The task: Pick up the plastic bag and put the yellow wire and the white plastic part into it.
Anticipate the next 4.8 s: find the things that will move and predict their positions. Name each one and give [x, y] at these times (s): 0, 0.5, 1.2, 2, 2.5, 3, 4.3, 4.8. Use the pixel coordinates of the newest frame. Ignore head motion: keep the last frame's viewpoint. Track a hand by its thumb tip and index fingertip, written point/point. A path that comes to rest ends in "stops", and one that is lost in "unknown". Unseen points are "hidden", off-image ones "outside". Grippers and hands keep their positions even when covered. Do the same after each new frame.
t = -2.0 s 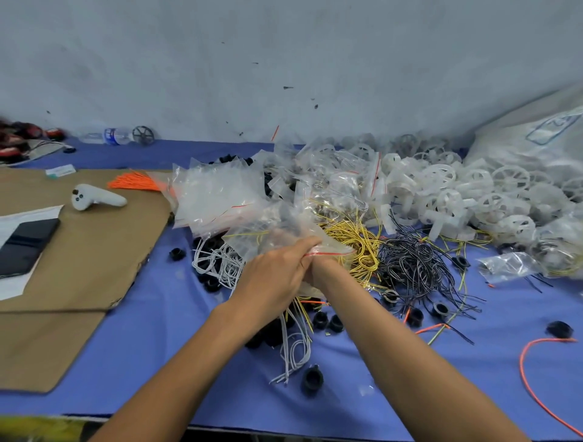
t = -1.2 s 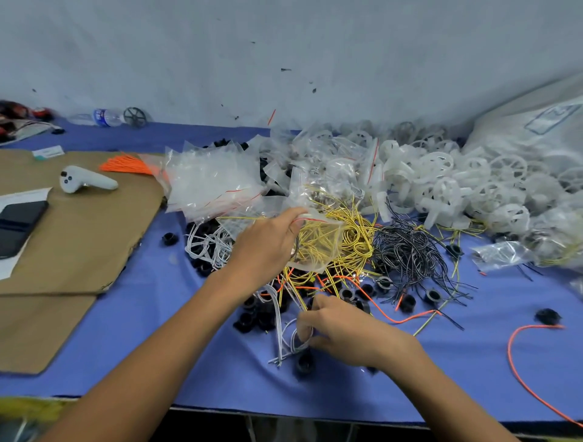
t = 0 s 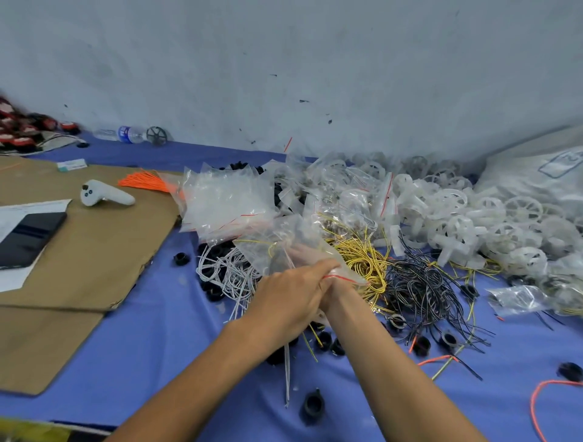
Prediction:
clear zip bag with red strip: [293, 253] [295, 252] [306, 262] [309, 256] [309, 256] [307, 259] [299, 256] [302, 251]
black plastic cap: [312, 406] [312, 406] [325, 357] hidden hidden hidden hidden hidden
white plastic wheel part: hidden hidden hidden hidden [457, 237] [460, 251] [302, 262] [299, 246]
left hand: [331, 275]/[339, 256] [320, 262]/[327, 243] [319, 251]/[325, 239] [324, 257]/[330, 239] [320, 259]/[327, 239] [321, 256]/[327, 243] [338, 276]/[350, 258] [323, 269]/[332, 246]

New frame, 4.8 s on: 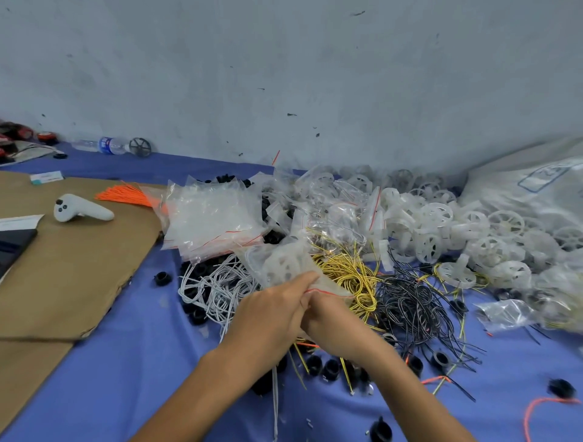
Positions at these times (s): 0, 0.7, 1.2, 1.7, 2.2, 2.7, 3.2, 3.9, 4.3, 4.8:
clear zip bag with red strip: [290, 272] [294, 272] [295, 275] [296, 280] [299, 276] [297, 274] [297, 273] [274, 269] [283, 279] [290, 275]
white plastic wheel part: [286, 265] [280, 261] [282, 264] [280, 267] [283, 267] [282, 266] [282, 266] hidden hidden [276, 272]
small clear packet of hardware: hidden hidden hidden hidden [334, 222] [379, 188] [388, 274] [326, 276] [305, 270] [303, 274]
gray wire piece: hidden hidden [369, 221] [347, 184] hidden hidden hidden hidden hidden hidden
left hand: [312, 290]/[321, 266] [305, 286]/[312, 259] [310, 291]/[318, 267] [321, 305]/[326, 282] [322, 307]/[329, 276] [320, 293]/[323, 265] [319, 277]/[320, 265] [291, 273]/[302, 263] [280, 264]/[285, 266] [316, 296]/[331, 275]
right hand: [301, 314]/[291, 315] [334, 238]/[346, 228] [361, 219]/[360, 223] [326, 144]/[318, 166] [333, 229]/[340, 210] [382, 189]/[382, 182] [384, 303]/[362, 277] [307, 285]/[288, 291] [293, 299]/[286, 297] [295, 307]/[289, 294]

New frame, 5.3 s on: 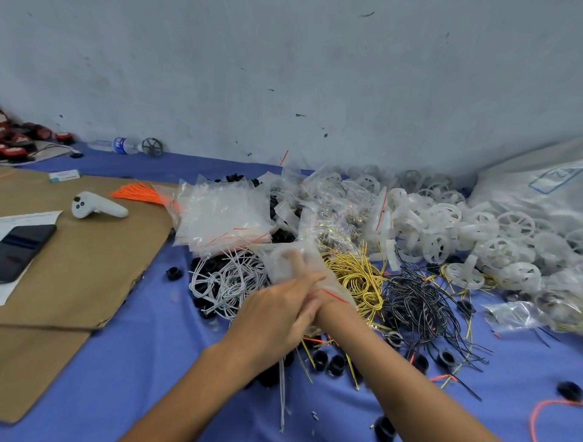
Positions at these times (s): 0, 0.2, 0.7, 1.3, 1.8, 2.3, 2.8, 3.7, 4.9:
clear zip bag with red strip: [302, 275] [304, 283] [311, 253] [326, 209] [334, 240] [330, 275] [328, 272] [320, 275] [318, 273]
white plastic wheel part: [284, 264] [289, 269] [301, 262] [329, 274] [336, 293] [322, 313] [320, 311] [314, 310] [313, 309]
small clear packet of hardware: [305, 272] [310, 285] [311, 268] [314, 238] [331, 266] [327, 291] [323, 289] [317, 288] [312, 287]
left hand: [322, 302]/[329, 274] [306, 333]/[300, 299] [282, 247]/[283, 248] [274, 123]/[274, 129] [281, 172]/[286, 179] [306, 206]/[308, 214] [295, 208]/[297, 211] [312, 216]/[309, 210] [323, 216]/[318, 216]
right hand: [349, 345]/[345, 335] [315, 315]/[304, 318] [359, 247]/[352, 242] [397, 139]/[393, 149] [394, 181]/[388, 190] [304, 207]/[314, 213] [314, 213]/[319, 218] [329, 214]/[332, 218] [351, 219]/[362, 224]

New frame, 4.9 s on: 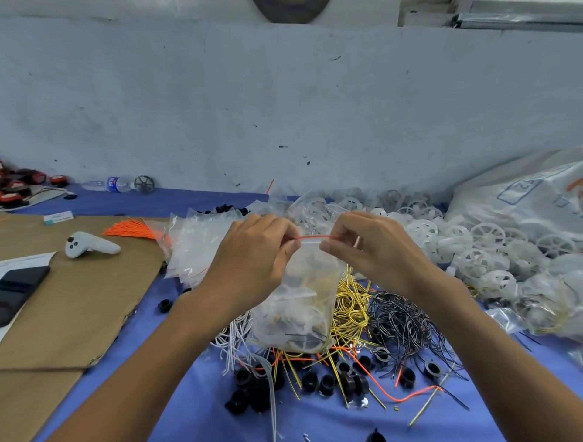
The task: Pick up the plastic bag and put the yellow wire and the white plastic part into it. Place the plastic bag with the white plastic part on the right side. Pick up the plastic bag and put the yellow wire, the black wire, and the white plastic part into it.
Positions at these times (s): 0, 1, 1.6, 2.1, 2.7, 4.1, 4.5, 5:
clear zip bag with red strip: [296, 293] [340, 288] outside hidden hidden hidden hidden hidden
white plastic wheel part: [293, 328] [335, 325] hidden hidden hidden hidden hidden hidden
small clear packet of hardware: [291, 307] [335, 305] hidden hidden hidden hidden hidden hidden
clear zip bag with red strip: hidden hidden hidden [215, 244] hidden [261, 247] [264, 248] [240, 270]
left hand: [298, 241]/[294, 241] [301, 231]/[298, 233] [253, 279]/[251, 267] unknown
right hand: [322, 242]/[333, 245] [367, 259]/[359, 287] outside unknown

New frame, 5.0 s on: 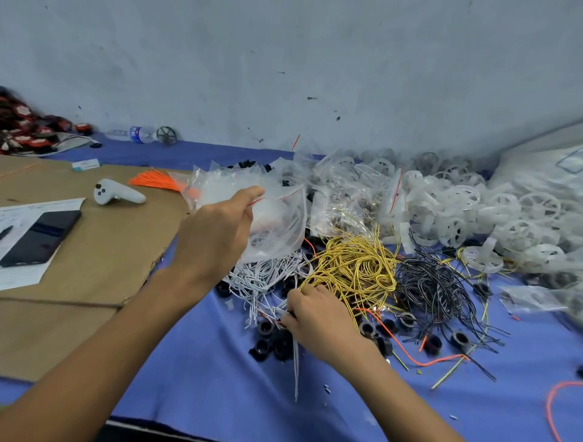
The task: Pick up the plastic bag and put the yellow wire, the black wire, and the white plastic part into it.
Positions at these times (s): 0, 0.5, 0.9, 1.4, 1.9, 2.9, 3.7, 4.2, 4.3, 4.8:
clear zip bag with red strip: [269, 223] [279, 235] [303, 238] [331, 243] [280, 201] [319, 242] [290, 257] [308, 262] [311, 267] [318, 269]
white wire bundle: [295, 342] [364, 230] hidden hidden hidden hidden hidden hidden hidden hidden
yellow wire bundle: hidden hidden hidden hidden [378, 257] [459, 189] [373, 241] [329, 268] [321, 273] hidden
left hand: [248, 206]/[261, 188] [275, 215]/[277, 197] [319, 248]/[329, 225] [318, 234]/[343, 213] [254, 163]/[265, 158] [310, 220]/[315, 209] [320, 280]/[337, 250] [306, 241]/[319, 214] [304, 233]/[314, 213] [309, 232]/[317, 216]
right hand: [286, 310]/[298, 307] [373, 233]/[368, 236] [315, 259]/[301, 256] [306, 260]/[305, 264] [386, 254]/[382, 261] [458, 191]/[451, 186] unknown

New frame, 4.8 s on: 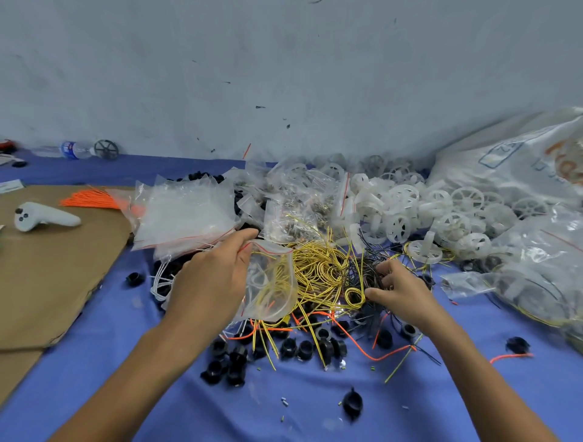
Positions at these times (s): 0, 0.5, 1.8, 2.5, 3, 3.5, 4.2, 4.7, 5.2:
clear zip bag with red strip: [262, 281] [263, 282] [257, 284] [255, 285] [225, 283] [234, 284] [268, 287] [255, 295] [232, 277]
yellow wire bundle: hidden hidden hidden [198, 275] [208, 288] [203, 281] [206, 283] [208, 284] [205, 280]
black wire bundle: [378, 283] [429, 271] [378, 290] [394, 232] [246, 286] hidden hidden hidden hidden
black plastic cap: [384, 339] [384, 339] [384, 339] [384, 339] [384, 339] [384, 339] [385, 338] [333, 322] hidden
left hand: [250, 244]/[259, 227] [254, 247]/[261, 230] [261, 254]/[269, 235] [262, 254]/[269, 236] [282, 293]/[292, 259] [257, 279]/[273, 241] [251, 253]/[261, 238] [267, 281]/[275, 258] [268, 259]/[275, 233]
right hand: [364, 291]/[376, 273] [430, 248]/[428, 245] [363, 297]/[368, 275] [403, 228]/[394, 238] [265, 299]/[249, 313] [250, 283]/[250, 275] [390, 335]/[396, 338] [341, 326]/[338, 328] [268, 276]/[265, 271]

